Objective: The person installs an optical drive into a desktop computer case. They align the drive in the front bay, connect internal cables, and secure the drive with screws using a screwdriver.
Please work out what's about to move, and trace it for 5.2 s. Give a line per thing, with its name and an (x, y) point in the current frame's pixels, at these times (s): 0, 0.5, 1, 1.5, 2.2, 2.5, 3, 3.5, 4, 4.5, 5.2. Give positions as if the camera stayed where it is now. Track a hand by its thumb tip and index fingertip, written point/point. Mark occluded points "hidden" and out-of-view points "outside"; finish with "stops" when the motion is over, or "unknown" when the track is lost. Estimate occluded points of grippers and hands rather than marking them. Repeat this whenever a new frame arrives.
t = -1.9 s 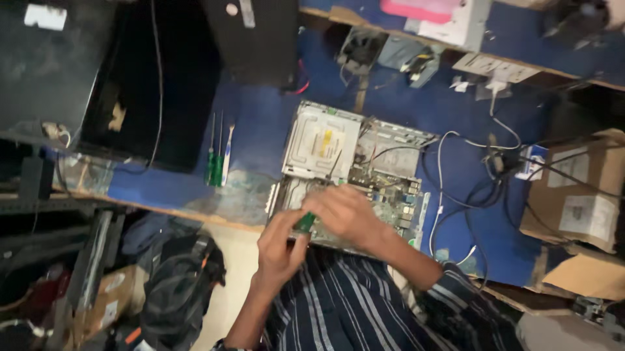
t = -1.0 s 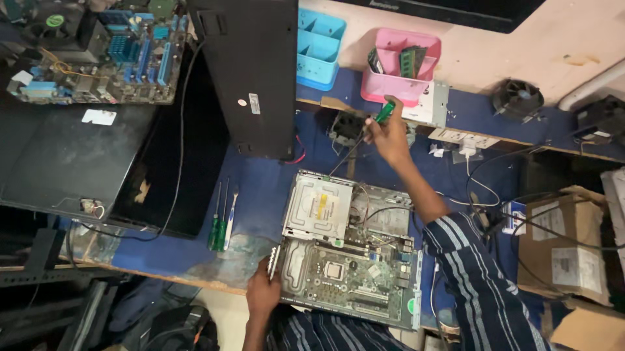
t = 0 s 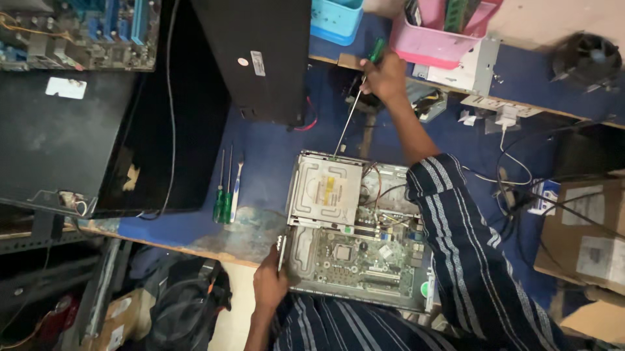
long green-handled screwdriver: (359, 96) (363, 99) (365, 120) (358, 131) (326, 125) (325, 131) (330, 136) (330, 134) (359, 133) (446, 208) (413, 250)
open desktop computer case: (357, 232) (355, 233) (341, 249) (331, 255) (329, 255) (328, 255) (327, 255) (324, 253) (330, 254) stops
silver optical drive in hinged cage: (325, 191) (325, 191) (325, 191) (325, 191) (325, 191) (325, 191) (325, 191) (325, 191) (299, 214) (303, 214) (303, 217)
left hand: (280, 265)/(275, 241) (279, 273)/(275, 245) (255, 277)/(253, 253) (244, 287)/(243, 261) (246, 291)/(246, 261) (247, 291)/(246, 260) (247, 288)/(246, 259) (271, 281)/(247, 247) (332, 232)/(322, 193) (339, 210)/(348, 184) (338, 223)/(357, 188)
right hand: (361, 59)/(370, 62) (369, 64)/(378, 61) (375, 87)/(377, 90) (369, 102)/(367, 108) (324, 90)/(325, 100) (322, 101)/(323, 94) (321, 107)/(323, 114) (325, 106)/(324, 100) (365, 131)/(365, 117) (448, 201)/(449, 204) (406, 238)/(411, 235)

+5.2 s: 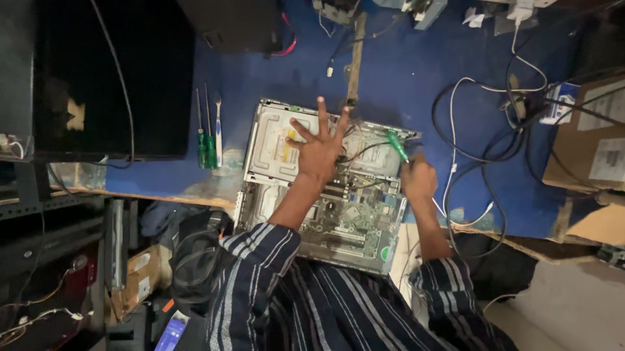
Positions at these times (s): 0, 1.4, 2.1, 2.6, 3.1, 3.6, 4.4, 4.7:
long green-handled screwdriver: (412, 171) (293, 210) (193, 146) (181, 110) (187, 131) stops
open desktop computer case: (326, 187) (294, 184) (294, 184) (298, 183) (301, 183) (303, 181) (322, 157) (342, 135)
silver optical drive in hinged cage: (289, 144) (263, 138) stops
left hand: (330, 150)/(345, 107) (287, 208)/(293, 194) (198, 137)/(203, 134) (188, 126)/(194, 103) (183, 148)/(194, 123) (201, 146)/(201, 148) (246, 174)/(244, 146) (270, 162)/(259, 132)
right hand: (404, 159)/(410, 156) (294, 212)/(300, 206) (313, 213)/(321, 203) (340, 225)/(349, 218) (361, 219)/(386, 202) (367, 219)/(378, 203) (393, 188)/(399, 174) (416, 154)/(423, 140)

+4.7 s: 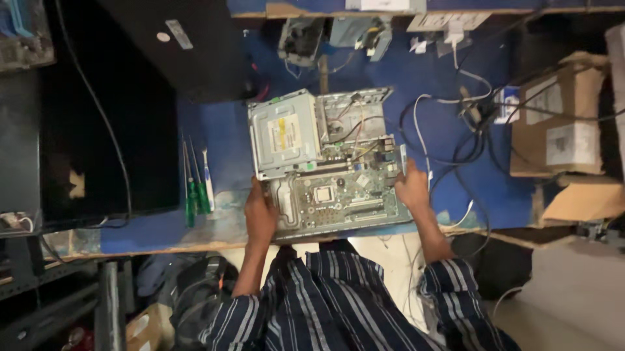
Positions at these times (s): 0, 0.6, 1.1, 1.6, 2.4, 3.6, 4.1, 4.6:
silver optical drive in hinged cage: (285, 133) (295, 130) (290, 133) (294, 131) (283, 125) (261, 132) (267, 133) (269, 134)
left hand: (267, 199)/(253, 174) (313, 163)/(299, 149) (311, 167)/(293, 151) (324, 193)/(333, 155) (275, 177)/(313, 163) (237, 167)/(267, 157) (238, 174)/(271, 156) (245, 172)/(271, 154)
right hand: (400, 170)/(404, 157) (399, 181)/(402, 158) (397, 187)/(401, 165) (390, 183)/(401, 165) (395, 186)/(400, 176) (394, 178)/(399, 171) (389, 180)/(398, 174) (388, 180)/(397, 172)

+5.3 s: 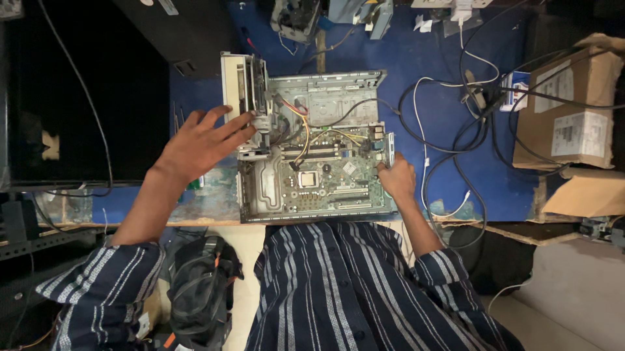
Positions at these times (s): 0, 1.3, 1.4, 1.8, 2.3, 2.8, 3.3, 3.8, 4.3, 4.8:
multicolored drive power cable: (302, 116) (296, 88) (295, 85) (303, 83) (304, 84) (294, 82) (291, 82) stops
dark drive data cable: (286, 129) (286, 129) (286, 129) (286, 129) (286, 129) (286, 129) (286, 129) (286, 129) (283, 119) (281, 110)
left hand: (221, 144)/(252, 125) (257, 135)/(251, 129) (257, 134)/(252, 128) (255, 132)/(251, 127) (255, 132)/(252, 126) (255, 132)/(251, 127) (256, 131)/(252, 124) (259, 133)/(255, 128) (261, 133)/(258, 125) (256, 133)/(253, 124)
right hand: (380, 162)/(390, 157) (285, 76)/(288, 75) (286, 68)/(287, 70) (297, 72)/(298, 78) (313, 81)/(308, 76) (300, 82)/(291, 77) (268, 102)/(271, 90) (294, 105)/(294, 90) (271, 105)/(266, 106) (268, 96)/(268, 102)

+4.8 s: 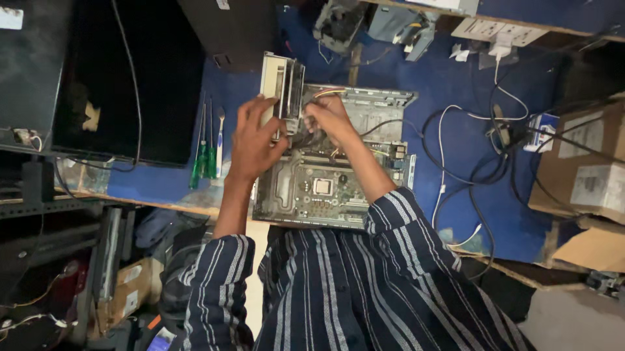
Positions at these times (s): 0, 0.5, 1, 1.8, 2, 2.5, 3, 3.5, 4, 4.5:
dark drive data cable: (309, 117) (312, 116) (310, 122) (316, 115) (315, 114) (315, 111) (337, 94) (327, 106) (319, 113) (319, 113)
left hand: (282, 136)/(281, 127) (282, 136)/(280, 129) (283, 137)/(281, 130) (284, 137)/(281, 128) (285, 135)/(282, 127) (284, 135)/(281, 128) (283, 135)/(280, 120) (284, 132)/(259, 114) stops
right hand: (299, 102)/(298, 108) (309, 116)/(313, 97) (314, 112)/(311, 106) (323, 113)/(317, 102) (327, 121)/(314, 110) (317, 116)/(319, 100) (364, 94)/(368, 89) (340, 106)/(347, 95) (380, 156)/(394, 128) (381, 156)/(397, 128)

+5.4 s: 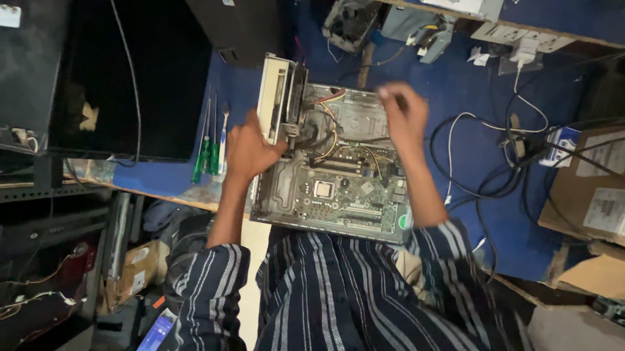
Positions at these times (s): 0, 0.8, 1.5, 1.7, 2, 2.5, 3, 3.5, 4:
open desktop computer case: (334, 162) (334, 162) (334, 162) (334, 162) (335, 164) (340, 163) (363, 152) (379, 161) (380, 161)
silver optical drive in hinged cage: (279, 100) (284, 99) (284, 99) (285, 99) (287, 98) (289, 96) (299, 135) (293, 201) (294, 199)
left hand: (282, 140)/(262, 113) (285, 139)/(264, 116) (286, 139)/(263, 113) (286, 139)/(264, 112) (289, 139)/(265, 109) (293, 137)/(268, 109) (293, 180)/(263, 135) (290, 232)/(256, 211) (291, 231)/(259, 209)
right hand: (382, 92)/(381, 93) (305, 62)/(301, 65) (302, 56)/(299, 62) (332, 54)/(326, 53) (355, 101)/(352, 87) (340, 104)/(356, 97) (397, 78)/(395, 67) (390, 138)/(372, 117) (387, 142)/(372, 121)

